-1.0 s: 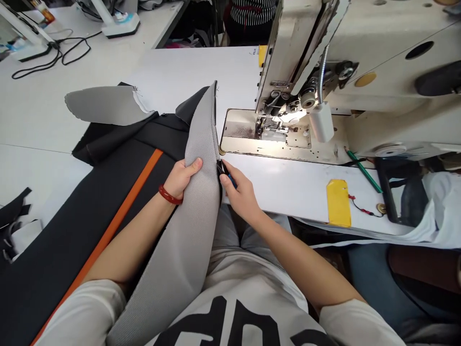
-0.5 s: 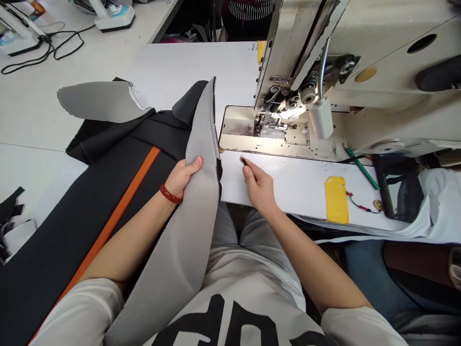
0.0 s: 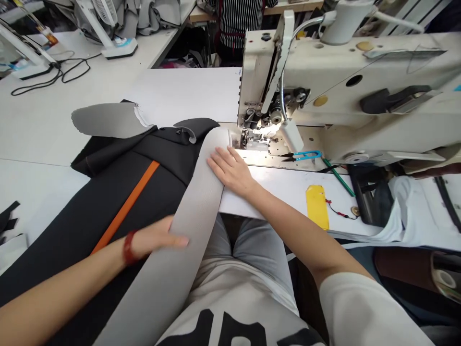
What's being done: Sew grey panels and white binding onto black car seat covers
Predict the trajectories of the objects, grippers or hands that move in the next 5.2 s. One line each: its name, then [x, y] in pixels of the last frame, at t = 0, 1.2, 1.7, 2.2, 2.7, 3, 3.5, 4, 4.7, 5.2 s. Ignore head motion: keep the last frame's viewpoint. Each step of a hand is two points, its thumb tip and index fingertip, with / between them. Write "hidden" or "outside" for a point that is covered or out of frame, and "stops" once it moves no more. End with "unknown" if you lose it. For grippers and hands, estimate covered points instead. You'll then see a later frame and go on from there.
black seat cover with orange stripe and grey panels: [140, 202] [175, 163] [163, 184] [163, 184] [163, 184] [163, 184] [163, 184] [167, 172] [172, 167] [173, 164]
white binding strip: [396, 219] [379, 229] [373, 235] [338, 296] [264, 280] [280, 230] [259, 221] [248, 200] [241, 194] [242, 190]
left hand: [191, 241]/[199, 230] [246, 160]/[243, 164] [327, 304]/[353, 282] [272, 344]/[254, 318] [271, 303]/[251, 294] [258, 217]/[243, 214] [256, 173]/[253, 174] [237, 175]/[236, 172] [232, 168]/[236, 159] [233, 172]/[237, 166]
right hand: [217, 168]/[207, 162] [321, 208]/[317, 201] [369, 266]/[362, 269] [294, 309]/[287, 312] [286, 282]/[287, 288] [303, 248]/[318, 265] [268, 246]/[265, 238] [252, 166]/[249, 158] [243, 167]/[243, 156] [253, 161]/[248, 160]

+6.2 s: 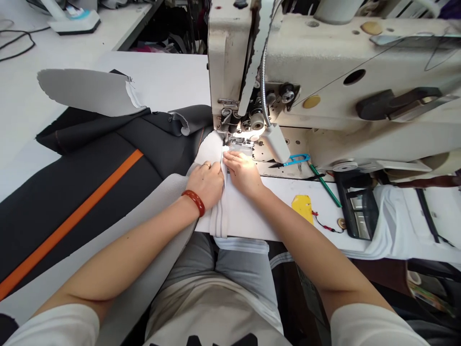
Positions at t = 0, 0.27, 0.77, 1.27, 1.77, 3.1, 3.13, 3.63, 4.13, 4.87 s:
black seat cover with orange stripe and grey panels: [119, 185] [121, 186] [115, 189] [95, 299] [95, 220] [123, 181] [123, 183] [125, 195] [117, 209] [138, 182]
white binding strip: [220, 213] [219, 213] [220, 213] [222, 226] [222, 225] [226, 210] [226, 210] [227, 213] [228, 220] [231, 215]
left hand: [216, 180]/[218, 180] [216, 184]/[216, 185] [222, 165]/[219, 168] [205, 193]/[211, 181] [212, 197]/[221, 181] [216, 167]/[220, 168] [216, 168]/[219, 168] [214, 177]/[222, 166] [217, 177]/[225, 170] [223, 158]/[221, 158]
right hand: [228, 165]/[218, 162] [228, 170]/[216, 167] [202, 281]/[193, 262] unknown

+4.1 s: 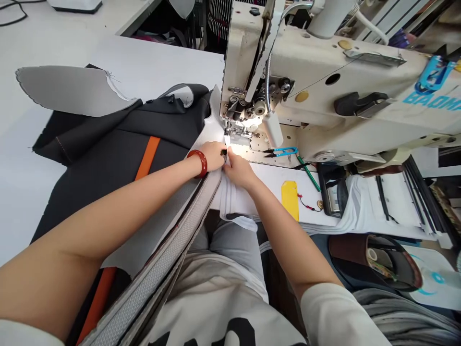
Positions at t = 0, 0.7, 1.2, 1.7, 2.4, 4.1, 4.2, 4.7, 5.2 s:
black seat cover with orange stripe and grey panels: [140, 168] [148, 152] [150, 143] [113, 191] [177, 173] [147, 159] [147, 156] [152, 149] [143, 232]
white binding strip: [228, 197] [230, 194] [231, 200] [235, 168] [235, 168] [227, 191] [227, 190] [229, 183] [229, 191]
left hand: [219, 160]/[225, 155] [225, 144]/[222, 144] [222, 144]/[225, 137] [197, 119]/[196, 115] [203, 110]/[200, 112] [217, 160]/[220, 157] [220, 159]/[219, 158] [224, 145]/[223, 147] unknown
right hand: [225, 165]/[225, 149] [229, 154]/[226, 139] [230, 160]/[226, 151] [202, 146]/[194, 153] [206, 167]/[211, 175] [224, 162]/[222, 148] [226, 162]/[221, 149] [216, 201]/[208, 201] [151, 293]/[166, 262]

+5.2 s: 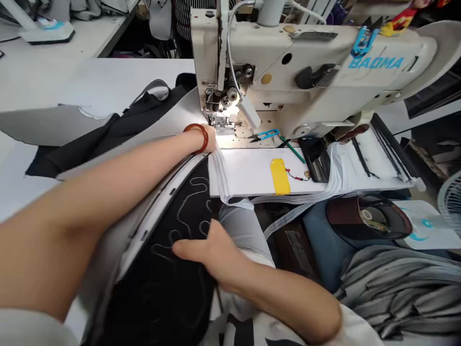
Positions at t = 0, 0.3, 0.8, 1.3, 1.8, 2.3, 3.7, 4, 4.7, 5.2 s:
black seat cover with orange stripe and grey panels: [148, 211] [146, 167] [155, 166] [162, 195] [164, 211] [170, 197] [167, 146] [166, 145] [164, 154] [168, 150]
white binding strip: [222, 180] [224, 182] [224, 183] [218, 182] [219, 177] [222, 182] [212, 165] [212, 166] [333, 176] [333, 176]
right hand: [162, 254]/[172, 238] [215, 155]/[221, 146] [216, 151]/[212, 136] [207, 198]/[201, 208] [216, 192]/[217, 196] [218, 152]/[208, 146] [215, 139]/[210, 129] [215, 139]/[210, 134] [222, 152]/[213, 152] [217, 141]/[209, 141]

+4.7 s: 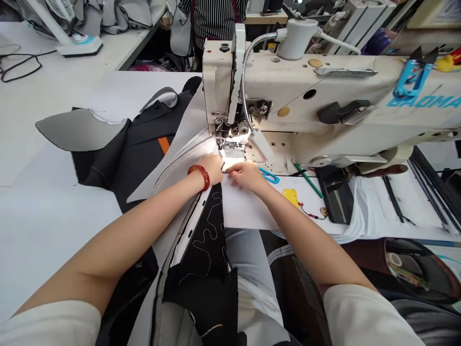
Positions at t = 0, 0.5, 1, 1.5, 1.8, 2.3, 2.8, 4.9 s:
black seat cover with orange stripe and grey panels: [169, 173] [174, 169] [167, 194] [174, 213] [173, 183] [176, 178] [176, 173] hidden
right hand: [230, 175]/[221, 173] [226, 161]/[218, 159] [226, 175]/[223, 155] [215, 189]/[206, 184] [230, 159]/[224, 154] [233, 163]/[225, 159] [230, 167]/[224, 166] [183, 209]/[195, 206]

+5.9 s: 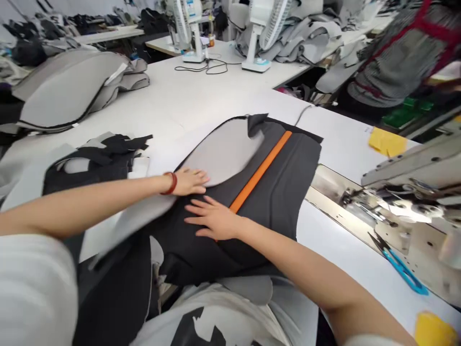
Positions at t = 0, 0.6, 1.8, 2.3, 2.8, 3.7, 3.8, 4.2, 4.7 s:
black seat cover with orange stripe and grey panels: [238, 192] [239, 201] [259, 246] [288, 209] [282, 167] [292, 163] [294, 164] [295, 165] [300, 166]
long grey fabric panel: [29, 183] outside [271, 196] [255, 192] [290, 263] [330, 256] [333, 256] [335, 257] [343, 261]
left hand: [205, 184]/[209, 174] [42, 236]/[20, 237] [317, 173]/[320, 171] [297, 172]/[306, 160] [315, 217]/[322, 209] [337, 225]/[346, 205] [339, 225]/[348, 206] [340, 225]/[348, 206] [339, 222]/[345, 211]
right hand: [202, 230]/[192, 217] [269, 219]/[265, 200] [286, 254]/[267, 224] [272, 244]/[258, 240] [294, 257]/[288, 246] [302, 252]/[295, 253] [304, 252]/[297, 253] [306, 253]/[297, 250] [313, 256]/[305, 253]

